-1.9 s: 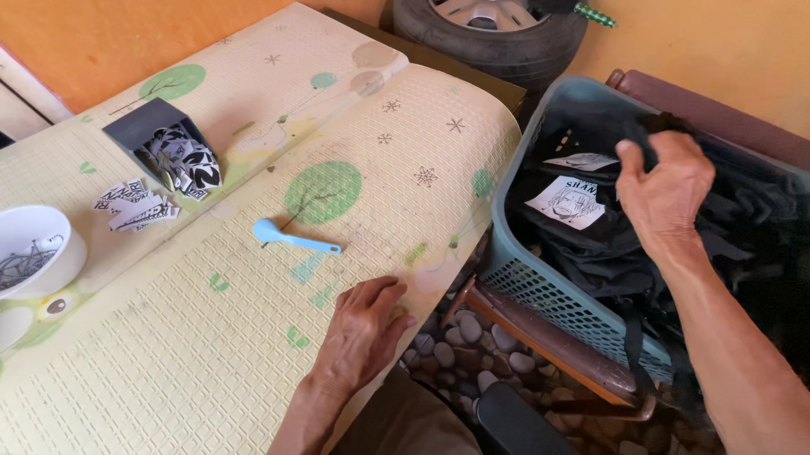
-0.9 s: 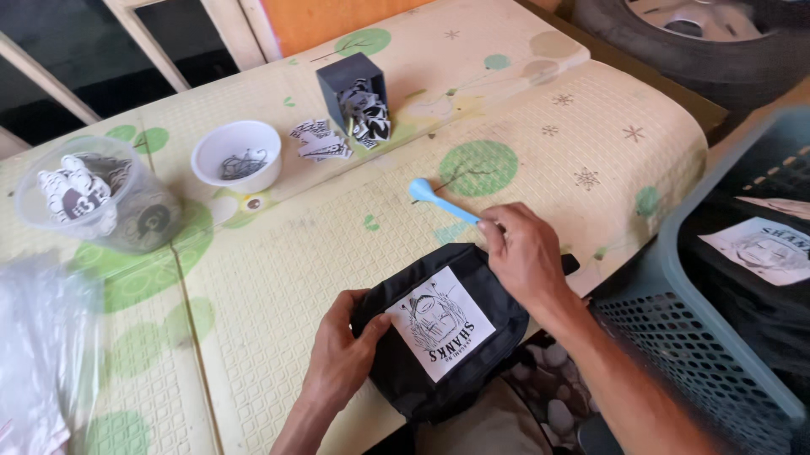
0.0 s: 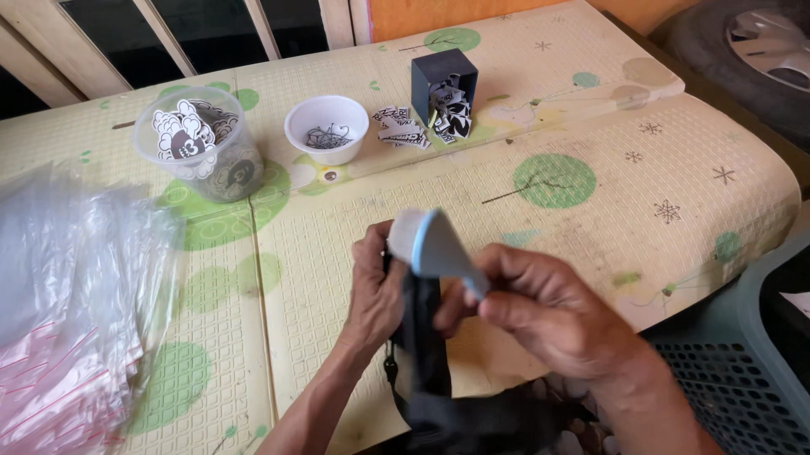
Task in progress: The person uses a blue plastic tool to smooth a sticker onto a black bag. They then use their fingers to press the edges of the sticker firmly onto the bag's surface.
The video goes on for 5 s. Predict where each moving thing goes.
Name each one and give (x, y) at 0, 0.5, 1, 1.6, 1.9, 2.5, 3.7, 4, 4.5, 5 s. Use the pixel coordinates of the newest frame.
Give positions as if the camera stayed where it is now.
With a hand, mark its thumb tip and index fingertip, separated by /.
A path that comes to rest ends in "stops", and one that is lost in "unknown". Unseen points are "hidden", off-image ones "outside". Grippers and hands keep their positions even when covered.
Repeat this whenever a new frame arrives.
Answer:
black shoulder bag with white printed patch: (421, 322) (378, 309) (402, 265) (387, 274) (397, 268) (394, 269) (395, 271) (404, 274) stops
small blue plastic brush: (449, 259) (415, 229) (438, 202) (384, 234) (445, 192) (431, 211) (426, 198) (411, 212) (405, 210) (398, 213)
left hand: (402, 247)/(406, 228) (335, 228)/(350, 218) (335, 269)/(311, 237) (371, 307)/(349, 280) (384, 321)/(344, 272) (391, 329)/(313, 254) (395, 339)/(325, 247) (380, 283)/(351, 259) (389, 265)/(370, 252) (389, 264)/(371, 250)
right hand: (479, 302)/(469, 302) (430, 255)/(428, 259) (452, 225)/(458, 220) (429, 266)/(397, 237) (472, 217)/(459, 185) (457, 233)/(451, 201) (450, 223)/(443, 210) (416, 233)/(417, 218) (414, 233)/(419, 232) (410, 228)/(419, 232)

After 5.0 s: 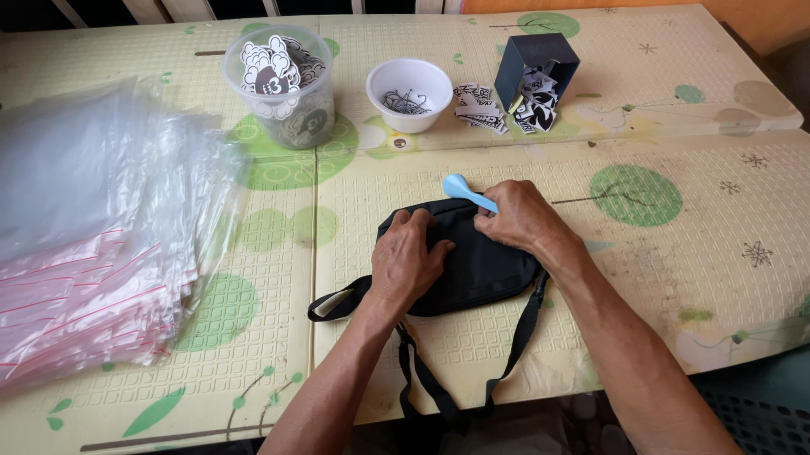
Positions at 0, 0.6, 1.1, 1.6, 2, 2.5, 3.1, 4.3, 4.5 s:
black shoulder bag with white printed patch: (463, 259) (461, 258) (468, 259) (468, 258) (468, 257) (470, 250) (454, 238) (438, 247) (435, 235)
small blue plastic brush: (471, 195) (474, 194) (483, 206) (508, 197) (504, 196) (499, 190) (494, 235) (428, 222) (426, 277)
left hand: (448, 245)/(432, 227) (448, 246)/(431, 227) (463, 246)/(456, 218) (465, 225)/(454, 212) (461, 223)/(455, 214) (466, 218)/(454, 207) (437, 301)/(401, 223) (425, 317)/(359, 193) (425, 317)/(355, 191)
right hand: (476, 213)/(484, 218) (476, 215)/(487, 221) (499, 205)/(487, 205) (504, 220)/(507, 199) (503, 222)/(508, 198) (517, 197)/(502, 178) (520, 238)/(501, 232) (455, 237)/(433, 226) (445, 271)/(418, 267)

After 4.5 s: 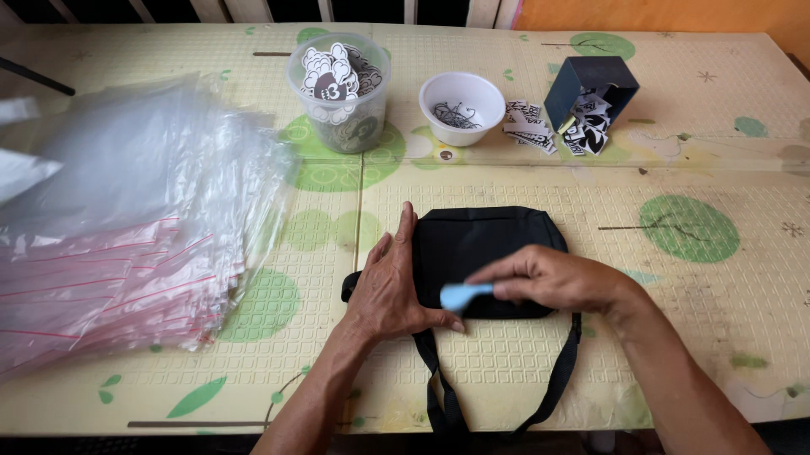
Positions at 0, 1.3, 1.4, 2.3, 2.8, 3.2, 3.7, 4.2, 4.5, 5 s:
black shoulder bag with white printed patch: (485, 253) (484, 261) (487, 261) (493, 258) (517, 246) (498, 259) (513, 259) (486, 256) stops
small blue plastic brush: (470, 293) (516, 307) (579, 303) (484, 301) (440, 215) (583, 206) (619, 334) (617, 288) (572, 217) (613, 279)
left hand: (469, 334)/(408, 202) (454, 348)/(396, 207) (455, 350)/(398, 207) (455, 349)/(392, 207) (470, 324)/(433, 217) (473, 321)/(438, 232) (515, 282)/(468, 238) (563, 253)/(547, 258) stops
right hand: (490, 289)/(461, 282) (543, 322)/(512, 297) (604, 317)/(584, 296) (508, 335)/(492, 293) (452, 236)/(442, 212) (596, 222)/(581, 201) (649, 355)/(620, 327) (637, 316)/(621, 284) (584, 228)/(572, 209) (646, 284)/(618, 266)

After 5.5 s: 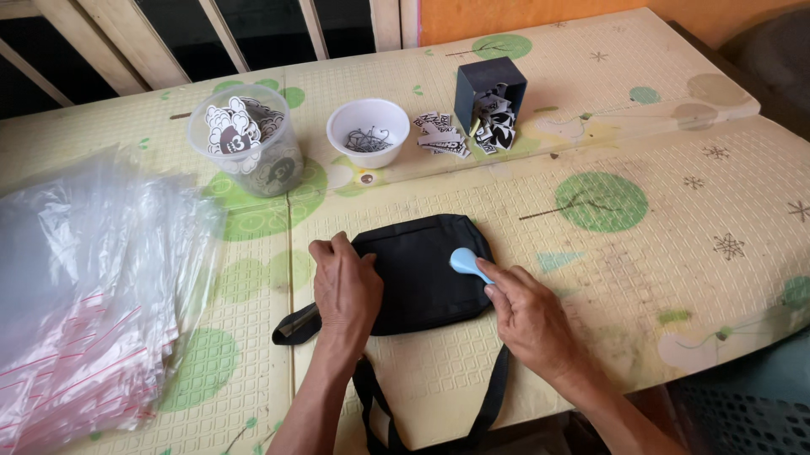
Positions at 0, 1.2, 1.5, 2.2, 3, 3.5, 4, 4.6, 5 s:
black shoulder bag with white printed patch: (420, 273) (419, 253) (425, 244) (407, 267) (402, 267) (406, 276) (417, 274) stops
small blue plastic brush: (472, 265) (374, 257) (347, 266) (379, 251) (386, 238) (373, 243) (401, 319) (548, 319) (503, 328)
left hand: (370, 261)/(345, 244) (408, 303)/(380, 271) (413, 306)/(397, 282) (426, 297)/(387, 271) (421, 297)/(391, 269) (414, 294)/(400, 282) (364, 270)/(369, 264) (398, 336)/(396, 314) (393, 299)/(382, 306)
right hand: (491, 286)/(475, 262) (400, 274)/(381, 246) (370, 272)/(349, 254) (398, 255)/(382, 239) (406, 249)/(389, 230) (395, 246)/(373, 236) (421, 341)/(405, 312) (565, 356)/(560, 315) (518, 365)/(514, 326)

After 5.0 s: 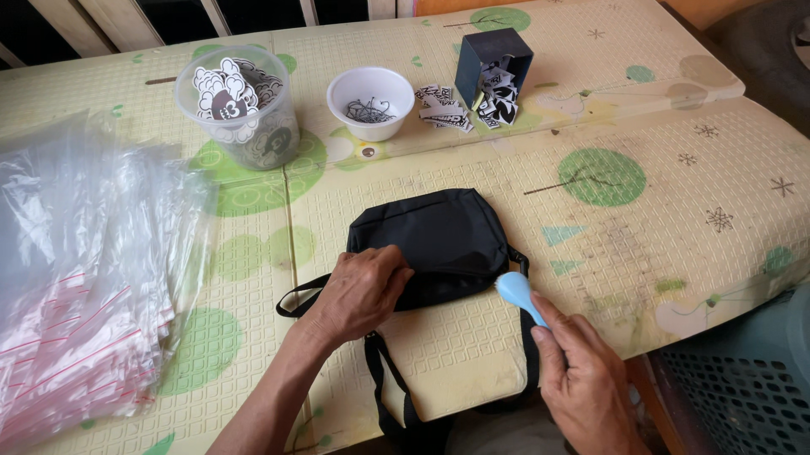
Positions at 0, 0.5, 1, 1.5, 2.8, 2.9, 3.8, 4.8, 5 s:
small blue plastic brush: (523, 297) (495, 266) (470, 275) (469, 281) (559, 254) (556, 248) (549, 327) (555, 264) (536, 266)
left hand: (407, 272)/(395, 279) (402, 258)/(391, 265) (399, 254)/(384, 265) (394, 254)/(381, 264) (414, 266)/(399, 276) (417, 269)/(407, 274) (441, 277)/(418, 262) (497, 280)/(490, 272) (474, 273)/(477, 261)
right hand: (538, 333)/(534, 295) (518, 302)/(505, 265) (479, 305)/(479, 269) (487, 316)/(479, 280) (572, 295)/(570, 256) (572, 282)/(568, 248) (579, 345)/(551, 319) (575, 298)/(565, 265) (560, 300)/(547, 264)

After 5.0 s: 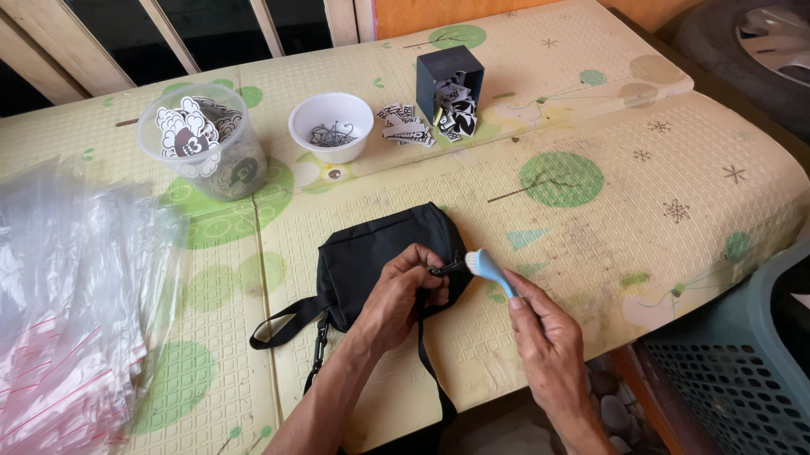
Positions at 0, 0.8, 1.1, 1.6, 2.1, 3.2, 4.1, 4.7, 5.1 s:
black shoulder bag with white printed patch: (385, 255) (383, 256) (387, 257) (384, 258) (385, 262) (384, 270) (381, 270) (385, 272) (388, 272)
small blue plastic brush: (491, 272) (470, 276) (496, 257) (462, 266) (478, 273) (322, 332) (320, 358) (315, 346) (306, 360)
left hand: (435, 283)/(436, 272) (440, 277)/(442, 263) (434, 266)/(439, 265) (430, 259)/(431, 264) (465, 292)/(443, 291) (325, 381)/(325, 375) (323, 383)/(321, 388) (304, 377)/(288, 385) (291, 378)/(290, 371)
right hand: (515, 303)/(502, 269) (492, 314)/(486, 282) (512, 292)/(512, 261) (488, 296)/(478, 267) (505, 302)/(489, 266) (354, 348)/(328, 323) (354, 372)/(323, 347) (348, 365)/(320, 339) (337, 379)/(312, 350)

